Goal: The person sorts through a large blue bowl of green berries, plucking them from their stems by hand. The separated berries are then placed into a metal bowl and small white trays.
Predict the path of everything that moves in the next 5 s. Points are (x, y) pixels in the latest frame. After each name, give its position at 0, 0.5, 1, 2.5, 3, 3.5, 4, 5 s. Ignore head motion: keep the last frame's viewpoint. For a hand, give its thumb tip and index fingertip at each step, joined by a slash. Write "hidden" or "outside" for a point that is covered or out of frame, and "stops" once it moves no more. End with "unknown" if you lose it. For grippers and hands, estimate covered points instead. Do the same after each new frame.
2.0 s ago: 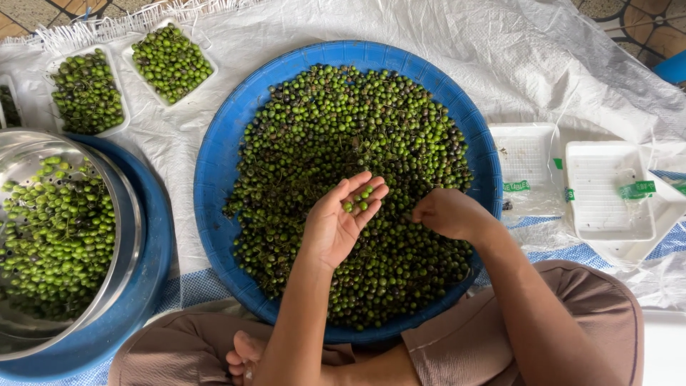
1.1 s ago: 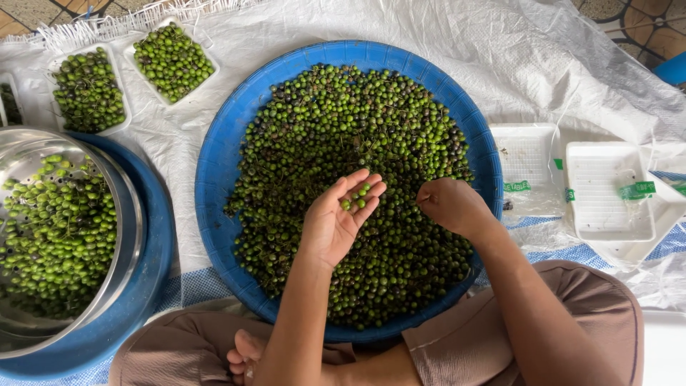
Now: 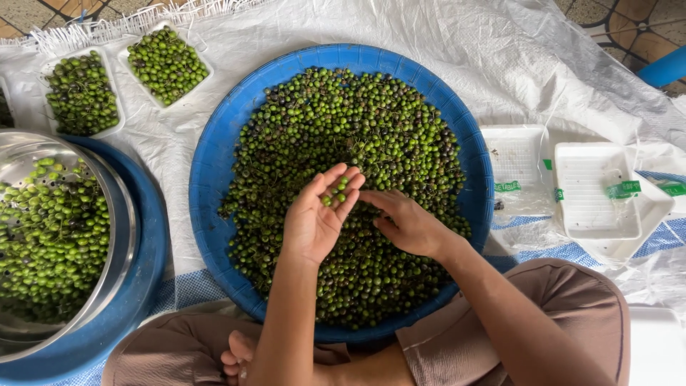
handful of green berries: (336, 193) (292, 185) (269, 188) (259, 196) (264, 196) (266, 196) (278, 195) (308, 197)
left hand: (320, 176)/(343, 166) (271, 175)/(292, 158) (243, 182)/(265, 160) (235, 191)/(253, 169) (243, 190)/(261, 169) (244, 190)/(262, 169) (256, 188)/(275, 168) (293, 183)/(311, 170)
right hand: (377, 217)/(356, 190) (368, 202)/(367, 155) (309, 195)/(295, 177) (375, 141)/(364, 130) (415, 178)/(405, 162) (396, 152)/(387, 140) (388, 150)/(379, 144) (378, 157)/(375, 147)

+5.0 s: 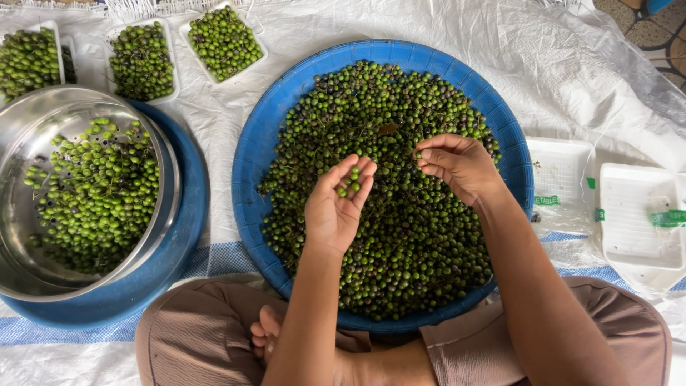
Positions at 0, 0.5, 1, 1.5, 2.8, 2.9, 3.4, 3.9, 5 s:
handful of green berries: (349, 183) (382, 194) (376, 191) (375, 190) (373, 191) (378, 191) (360, 184) (350, 183) (352, 184)
left hand: (338, 167)/(356, 157) (369, 172)/(395, 169) (364, 173)/(386, 166) (362, 172)/(383, 166) (362, 174)/(382, 167) (363, 175)/(384, 169) (338, 167)/(365, 160) (325, 167)/(353, 159) (329, 167)/(356, 159)
right hand: (422, 154)/(420, 143) (399, 172)/(395, 163) (466, 155)/(451, 141) (436, 159)/(433, 153) (405, 163)/(398, 154) (392, 176)/(384, 169) (412, 176)/(409, 176) (409, 178)/(406, 175) (391, 164)/(385, 153)

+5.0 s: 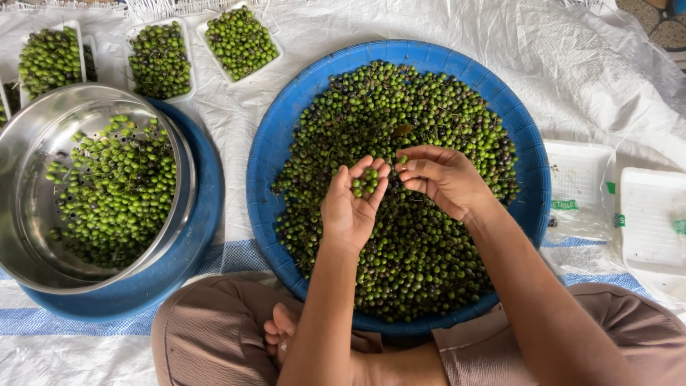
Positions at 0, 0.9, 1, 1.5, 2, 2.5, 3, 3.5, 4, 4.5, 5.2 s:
handful of green berries: (366, 183) (348, 179) (345, 178) (339, 176) (337, 172) (336, 172) (367, 185) (372, 183) (332, 176) (329, 175) (326, 180)
left hand: (343, 166)/(370, 159) (332, 165)/(349, 154) (327, 165)/(345, 154) (319, 165)/(338, 152) (315, 162)/(335, 148) (315, 163)/(334, 148) (352, 168)/(371, 162) (349, 166)/(373, 160) (305, 165)/(328, 150) (301, 166)/(325, 150) (299, 170)/(323, 154)
right hand: (405, 164)/(399, 153) (460, 145)/(446, 123) (451, 147)/(445, 130) (393, 163)/(393, 156) (398, 147)/(388, 137) (395, 154)/(391, 143) (390, 179)/(382, 161) (385, 180)/(370, 156) (391, 145)/(381, 140) (391, 135)/(388, 137) (401, 173)/(401, 173)

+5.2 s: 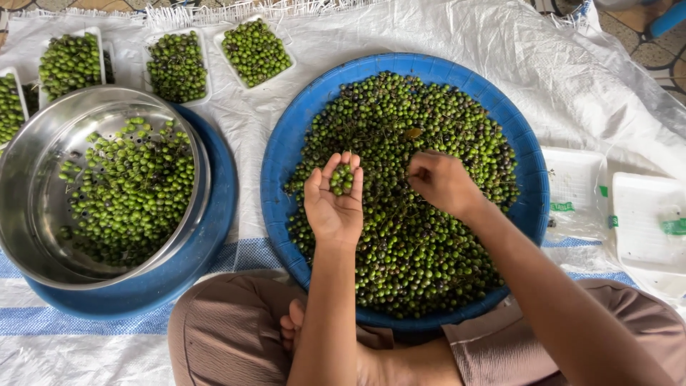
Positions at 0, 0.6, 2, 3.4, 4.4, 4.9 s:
handful of green berries: (341, 179) (341, 183) (430, 220) (394, 193) (361, 183) (361, 182)
left hand: (316, 169)/(338, 155) (317, 170)/(338, 157) (419, 199)/(440, 201) (376, 175)/(401, 170) (340, 169)/(363, 159) (339, 169)/(363, 157)
right hand: (409, 176)/(409, 175) (382, 220)/(380, 212) (446, 208)/(438, 197) (410, 244)/(415, 209) (409, 216)/(383, 200) (454, 200)/(455, 196)

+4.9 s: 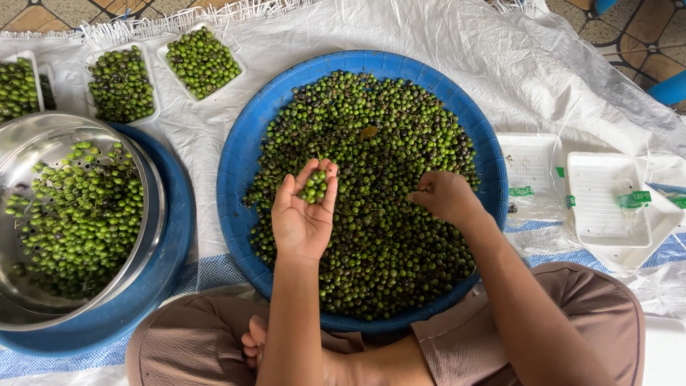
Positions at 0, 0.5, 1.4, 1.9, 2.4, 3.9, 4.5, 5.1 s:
handful of green berries: (314, 187) (314, 186) (313, 187) (313, 186) (312, 187) (357, 198) stops
left hand: (289, 176)/(314, 161) (290, 175)/(315, 161) (291, 176)/(314, 162) (290, 175)/(315, 162) (289, 175)/(313, 162) (343, 181)/(365, 177) stops
right hand: (415, 194)/(418, 190) (422, 177)/(416, 173) (416, 208)/(403, 210) (414, 218)/(408, 210) (418, 199)/(410, 199) (408, 199)/(399, 193) (426, 211)/(434, 215) (417, 198)/(407, 200)

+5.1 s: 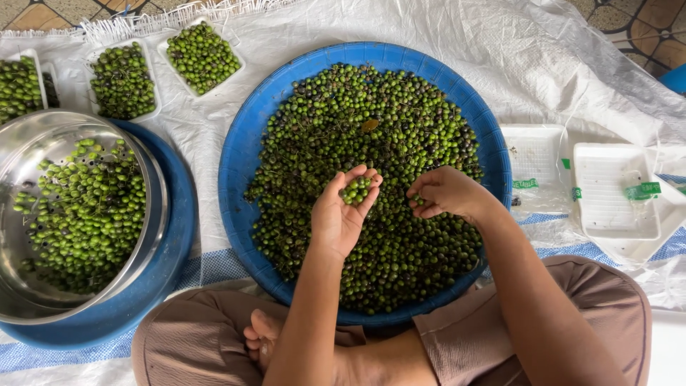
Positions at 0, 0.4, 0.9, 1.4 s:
right hand: (420, 191)/(410, 193) (421, 189)/(406, 195) (419, 183)/(412, 181) (416, 181)/(405, 175)

